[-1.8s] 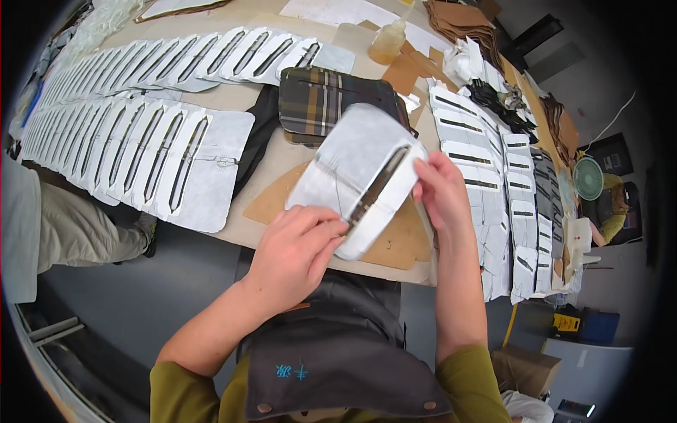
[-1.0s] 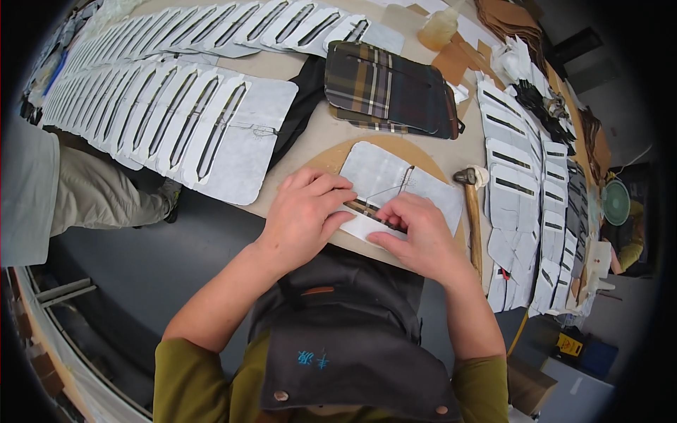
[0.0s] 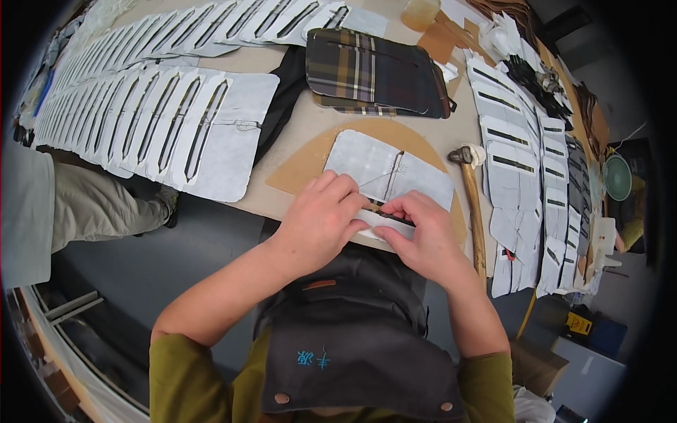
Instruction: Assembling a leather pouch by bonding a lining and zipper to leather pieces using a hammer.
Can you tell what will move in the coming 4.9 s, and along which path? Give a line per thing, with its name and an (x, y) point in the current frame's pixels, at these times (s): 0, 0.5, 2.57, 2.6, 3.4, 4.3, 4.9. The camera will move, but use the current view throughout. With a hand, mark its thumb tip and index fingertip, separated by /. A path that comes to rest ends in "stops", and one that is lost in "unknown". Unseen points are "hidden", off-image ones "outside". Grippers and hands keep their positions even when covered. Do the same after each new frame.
wooden-handled hammer with wrapped head: (473, 201) (473, 201) (473, 201) (473, 201) (473, 201) (439, 221) (452, 221)
left hand: (357, 224)/(361, 205) (359, 227)/(363, 212) (348, 232)/(371, 220) (349, 230)/(372, 218) (352, 228)/(369, 212) (350, 213)/(354, 205) (354, 182)/(354, 179)
right hand: (382, 229)/(390, 215) (388, 223)/(378, 216) (428, 252)/(423, 229) (427, 250)/(423, 226) (449, 236)/(460, 214) (430, 240)/(441, 249) (437, 233)/(446, 240)

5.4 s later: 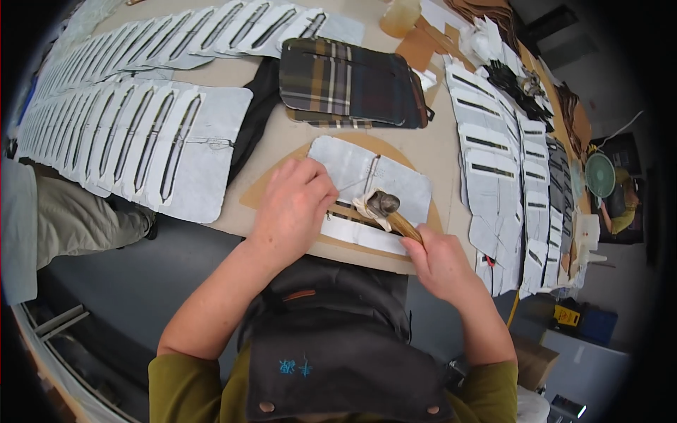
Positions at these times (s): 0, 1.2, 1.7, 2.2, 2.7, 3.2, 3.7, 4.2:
white-lined slotted fabric panel: (368, 195) (366, 190) (364, 194) (355, 227) (299, 23) (330, 26) stops
wooden-handled hammer with wrapped head: (405, 227) (454, 217) stops
white-lined slotted fabric panel: (488, 147) (488, 147) (488, 147) (488, 147) (488, 147) (488, 147) (404, 181) (363, 195)
small tapered white-lined fabric piece: (493, 188) (493, 188) (493, 188) (493, 188) (493, 188) (493, 184) (419, 229) (434, 228)
left hand: (328, 194)/(330, 191) (307, 218)/(306, 207) (301, 218)/(315, 203) (304, 246)/(310, 240) (287, 43)/(272, 16) (369, 236)/(380, 216) (330, 169)/(375, 174) (330, 165)/(350, 163)
right hand: (405, 240)/(419, 245) (333, 208)/(320, 199) (363, 238)/(344, 226) (408, 252)/(421, 226) (471, 212)/(482, 195) (480, 196)/(482, 193) (408, 243)/(408, 232) (460, 216)/(449, 197)

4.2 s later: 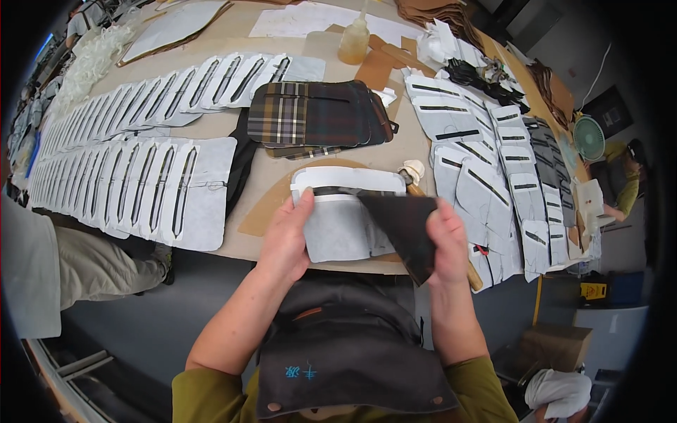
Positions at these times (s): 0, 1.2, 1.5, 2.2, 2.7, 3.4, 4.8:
white-lined slotted fabric panel: (347, 214) (331, 247) (335, 246) (320, 243) (318, 246) (319, 249) (358, 248)
small tapered white-lined fabric piece: (405, 227) (481, 184) stops
left hand: (308, 191)/(327, 187) (334, 262)/(340, 247) (334, 263)/(340, 248) (356, 251)/(355, 244) (356, 256)/(355, 248) (350, 253)/(349, 245) (304, 242)/(305, 211)
right hand: (431, 212)/(417, 197) (338, 216)/(330, 196) (346, 219)/(339, 200) (362, 201)/(359, 189) (388, 249)/(374, 249) (392, 252)/(384, 252) (327, 248)/(331, 244)

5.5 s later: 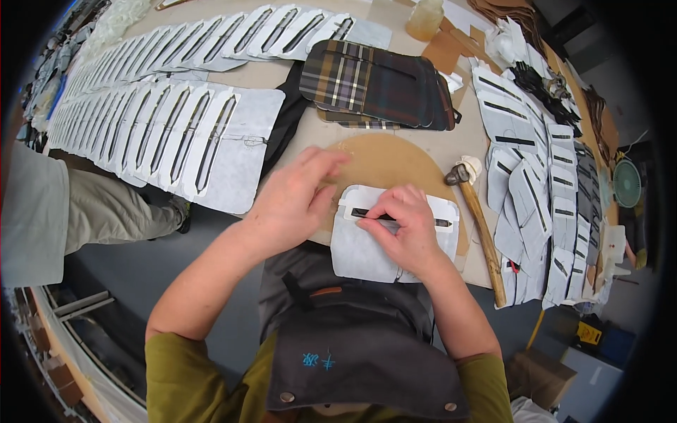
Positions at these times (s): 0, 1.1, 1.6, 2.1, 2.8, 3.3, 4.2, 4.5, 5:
white-lined slotted fabric panel: (395, 234) (396, 232) (378, 220) (371, 222) (371, 222) (363, 222) (366, 223) stops
left hand: (332, 192)/(347, 163) (318, 219)/(337, 209) (343, 196)/(353, 174) (347, 205)/(349, 185) (365, 228)/(373, 207) (369, 235)/(381, 212) (367, 241)/(385, 219) (366, 239)/(384, 217) (355, 230)/(364, 199)
right hand: (363, 224)/(374, 220) (370, 219)/(380, 219) (368, 197)/(366, 187) (390, 220)/(390, 208) (389, 229)/(381, 214) (400, 239)/(390, 221) (423, 260)/(418, 236) (425, 262)/(420, 243) (387, 228)/(382, 203)

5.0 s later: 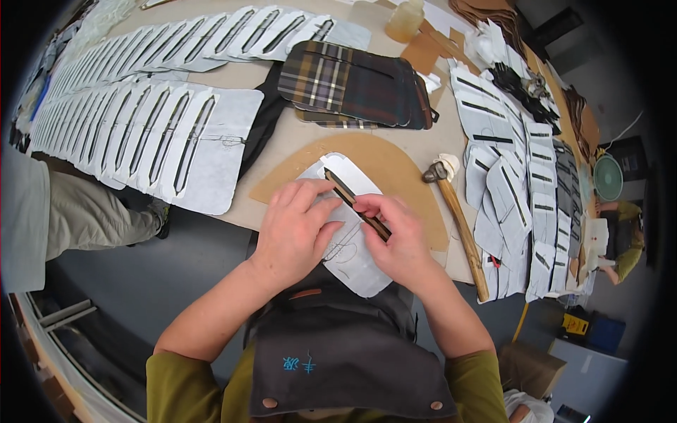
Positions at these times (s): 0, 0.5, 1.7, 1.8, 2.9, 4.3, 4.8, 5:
white-lined slotted fabric panel: (349, 224) (348, 225) (364, 237) (365, 240) (388, 190) (379, 196) stops
left hand: (335, 229)/(343, 198) (337, 228)/(333, 199) (353, 204)/(359, 178) (355, 206)/(364, 180) (328, 205)/(334, 190) (352, 231)/(359, 213) (348, 233)/(356, 219) (343, 235)/(348, 224)
right hand: (367, 226)/(361, 201) (352, 203)/(338, 181) (365, 192)/(365, 191) (366, 194)/(365, 193) (450, 236)/(465, 215) (378, 230)/(378, 221) (378, 237)/(370, 229) (382, 237)/(377, 225)

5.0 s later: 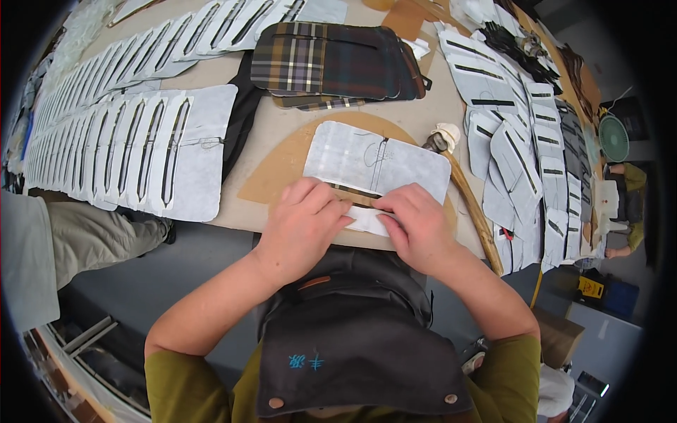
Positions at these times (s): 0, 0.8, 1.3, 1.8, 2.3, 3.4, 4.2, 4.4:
wooden-handled hammer with wrapped head: (467, 195) (467, 195) (467, 195) (467, 195) (467, 195) (479, 181) (440, 225) (429, 225)
left hand: (343, 222)/(346, 210) (360, 224)/(369, 207) (361, 224)/(367, 210) (355, 222)/(370, 207) (368, 233)/(384, 217) (352, 230)/(357, 222) (352, 224)/(358, 215) (353, 211)/(360, 199)
right hand: (385, 219)/(378, 208) (392, 229)/(380, 215) (396, 225)/(390, 213) (420, 234)/(411, 221) (420, 240)/(409, 226) (476, 194)/(470, 191) (431, 241)/(440, 247) (424, 234)/(441, 242)

